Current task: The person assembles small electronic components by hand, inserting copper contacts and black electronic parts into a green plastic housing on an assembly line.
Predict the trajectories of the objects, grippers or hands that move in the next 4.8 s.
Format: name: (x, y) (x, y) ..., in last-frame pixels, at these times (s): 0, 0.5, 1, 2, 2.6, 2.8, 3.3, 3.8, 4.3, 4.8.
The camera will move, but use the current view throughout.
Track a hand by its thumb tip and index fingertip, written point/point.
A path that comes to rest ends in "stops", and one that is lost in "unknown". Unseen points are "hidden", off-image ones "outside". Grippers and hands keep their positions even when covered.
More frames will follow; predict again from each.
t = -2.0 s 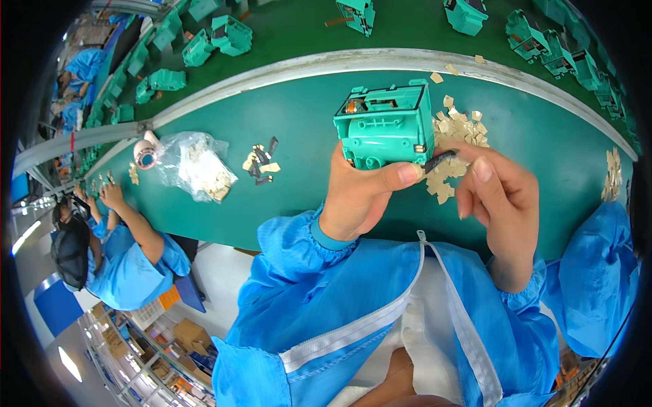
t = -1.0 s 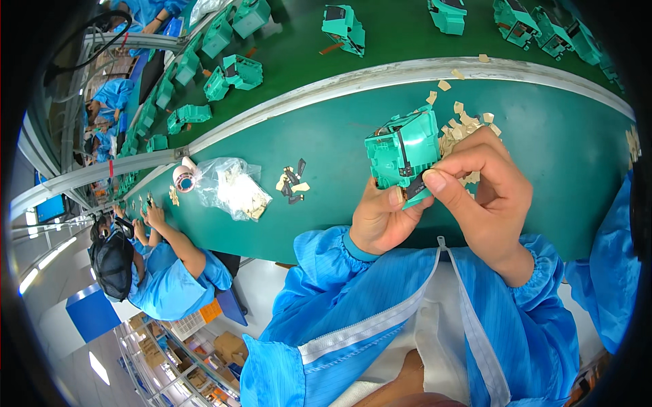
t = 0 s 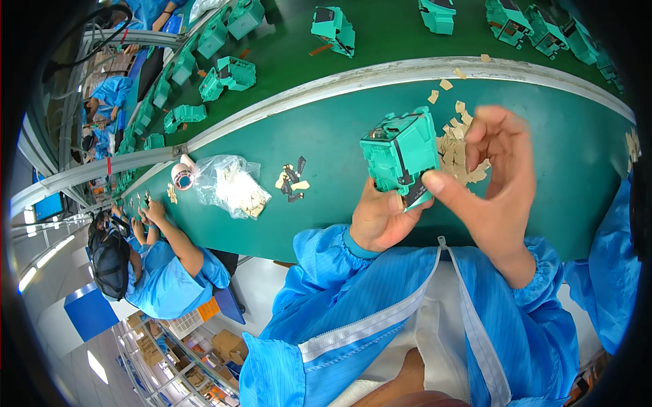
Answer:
green plastic housing: (400, 155) (392, 152) (269, 58) (228, 104) stops
black flexible circuit strip: hidden hidden hidden hidden hidden (303, 182) (337, 186) (346, 180) (374, 194) (435, 190)
beige-backed circuit strip: hidden hidden hidden hidden hidden hidden (344, 183) (349, 170) (354, 157) (354, 157)
left hand: (395, 192)/(412, 140) (386, 195)/(405, 138) (275, 52)/(266, 52) (301, 187)/(296, 179) (312, 175)/(309, 174) (296, 174)/(296, 160) (317, 189)/(326, 149) (319, 186)/(329, 173) (352, 194)/(355, 179) (414, 193)/(421, 179)
right hand: (437, 164)/(451, 147) (463, 142)/(451, 149) unknown

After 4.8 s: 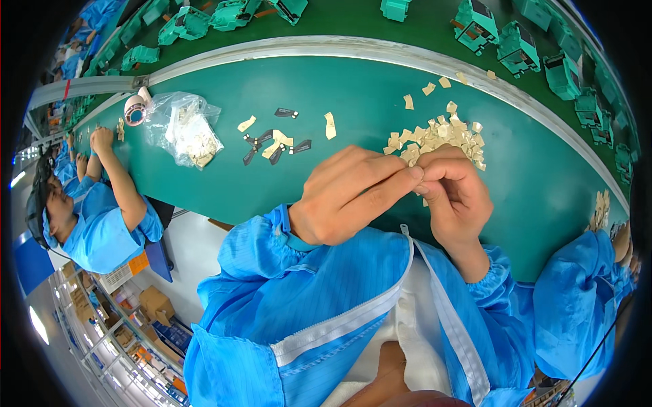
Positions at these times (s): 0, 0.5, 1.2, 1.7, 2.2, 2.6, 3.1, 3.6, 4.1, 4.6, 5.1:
green plastic housing: (517, 48) (517, 48) (517, 48) (517, 48) (517, 48) (517, 48) (517, 48) (495, 31) (415, 100) (353, 108) (347, 113)
black flexible circuit strip: (419, 183) (426, 178) (429, 174) (423, 174) (424, 181) (417, 187) (479, 160) (538, 19) (532, 47) (494, 92) (436, 152)
left hand: (393, 180)/(409, 167) (401, 176)/(416, 166) (403, 170)/(414, 160) (411, 179)/(417, 168) (411, 184)/(415, 178) (400, 185)/(403, 187) (398, 155)/(400, 154) (403, 153)/(403, 111) (401, 131)/(413, 102) (378, 166)/(355, 107) (387, 179)/(351, 103)
right hand: (412, 178)/(422, 175) (424, 174)/(432, 168) (429, 181)/(443, 174) (429, 189)/(428, 175) (439, 198)/(432, 180) (430, 202)/(425, 186) (471, 158)/(479, 153) (498, 32)/(539, 27) (502, 74)/(525, 42) (439, 164)/(456, 153) (422, 156)/(440, 143)

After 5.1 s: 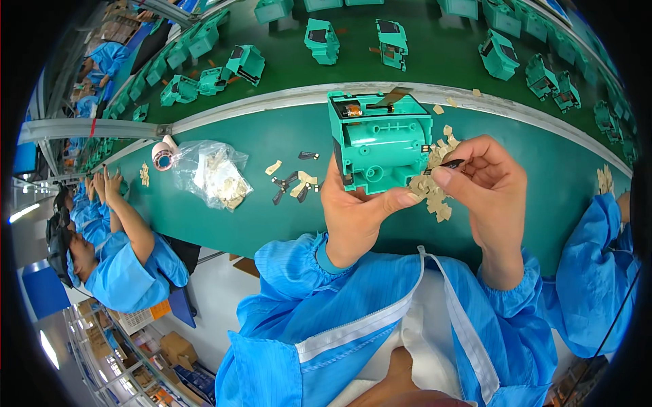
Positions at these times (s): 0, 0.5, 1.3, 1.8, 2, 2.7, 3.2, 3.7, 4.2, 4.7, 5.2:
green plastic housing: (380, 140) (385, 138) (399, 139) (396, 142) (404, 138) (391, 140) (421, 146) (420, 143) (410, 140) (411, 142) (372, 63)
black flexible circuit strip: (449, 165) (450, 157) (457, 159) (458, 160) (452, 162) (433, 178) (430, 170) (428, 168) (418, 167) (413, 178) hidden
left hand: (414, 194)/(376, 136) (422, 194)/(384, 135) (428, 193)/(395, 139) (432, 194)/(392, 139) (418, 184)/(402, 143) (411, 182)/(410, 140) (394, 174)/(419, 152) (391, 172)/(416, 151) (381, 173)/(408, 150) (392, 174)/(411, 153) (378, 65)/(370, 63)
right hand: (439, 170)/(451, 157) (437, 162)/(448, 150) (446, 165)/(456, 153) (445, 166)/(460, 157) (442, 172)/(451, 157) (446, 194)/(468, 156) (448, 167)/(457, 165) (443, 165)/(455, 165) (437, 163)/(450, 162) (418, 161)/(426, 166) (504, 153)/(470, 148)

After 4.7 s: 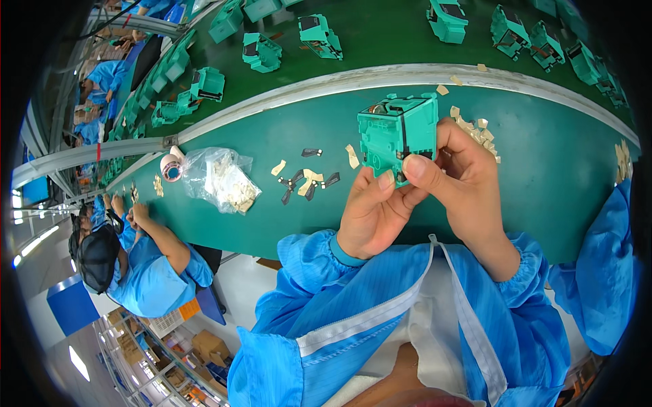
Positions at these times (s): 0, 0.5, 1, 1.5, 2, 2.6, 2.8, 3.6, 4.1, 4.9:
green plastic housing: (398, 137) (356, 52) (307, 42) stops
black flexible circuit strip: hidden hidden hidden hidden hidden hidden hidden hidden (412, 180) (451, 150)
left hand: (382, 173)/(403, 147) (363, 54)/(357, 52) (318, 303)/(322, 309) (386, 200)/(388, 207) (419, 176)/(420, 181) (338, 287)/(343, 288) (336, 287)/(341, 285) (348, 166)/(341, 156) (413, 178)/(403, 166) (420, 144)/(428, 120)
right hand: (406, 158)/(417, 161) (506, 138)/(469, 135) (503, 303)/(499, 298) (527, 300)/(526, 294) (528, 304)/(528, 297) (496, 316)/(492, 313) (494, 302)/(491, 299) (488, 261)/(484, 245) (419, 193)/(413, 176) (459, 156)/(455, 149)

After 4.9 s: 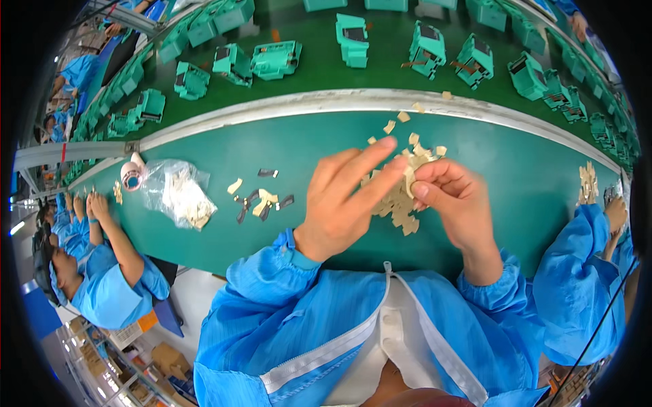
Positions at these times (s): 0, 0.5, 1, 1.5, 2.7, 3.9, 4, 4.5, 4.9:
black flexible circuit strip: (410, 181) (414, 184) (404, 188) (406, 195) (405, 191) (403, 192) (408, 190) (411, 197) (408, 199)
left hand: (378, 175)/(388, 151) (396, 190)/(406, 179) (387, 193)/(391, 178) (386, 192)/(397, 179) (386, 194)/(393, 179) (384, 190)/(390, 178) (389, 193)/(397, 180) (399, 204)/(404, 189) (399, 203)/(403, 196)
right hand: (417, 187)/(414, 180) (419, 187)/(421, 174) (417, 212)/(425, 209) (406, 206)/(416, 177) (415, 201)/(418, 195) (415, 200)/(420, 195) (417, 196)/(421, 186) (416, 206)/(418, 195) (417, 215)/(416, 198)

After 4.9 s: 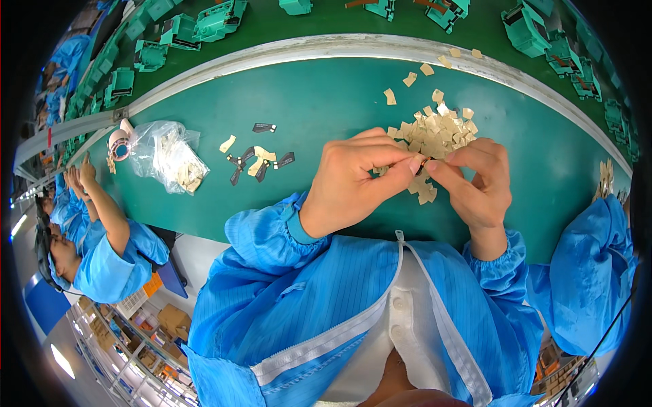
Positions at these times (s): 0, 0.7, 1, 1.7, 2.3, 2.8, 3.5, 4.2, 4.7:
green plastic housing: (447, 11) (447, 11) (452, 66) (440, 152) (394, 129) (369, 115) (370, 117) (361, 113) (361, 110)
black flexible circuit strip: (425, 162) outside outside (387, 69) (461, 46) (452, 153) (433, 146) (417, 145) (406, 155)
left hand: (414, 166)/(419, 158) (408, 161)/(419, 134) (386, 126)/(370, 74) (382, 159)/(398, 80) (383, 132)/(398, 112) (373, 121)/(369, 94) (386, 132)/(355, 98) (397, 150)/(375, 102) (383, 155)/(380, 107)
right hand: (434, 180)/(434, 162) (436, 16)/outside (489, 50)/outside (466, 102)/(407, 75) (422, 148)/(462, 62) (438, 157)/(452, 145) (418, 149)/(433, 139) (449, 139)/(427, 127) (420, 152)/(433, 143)

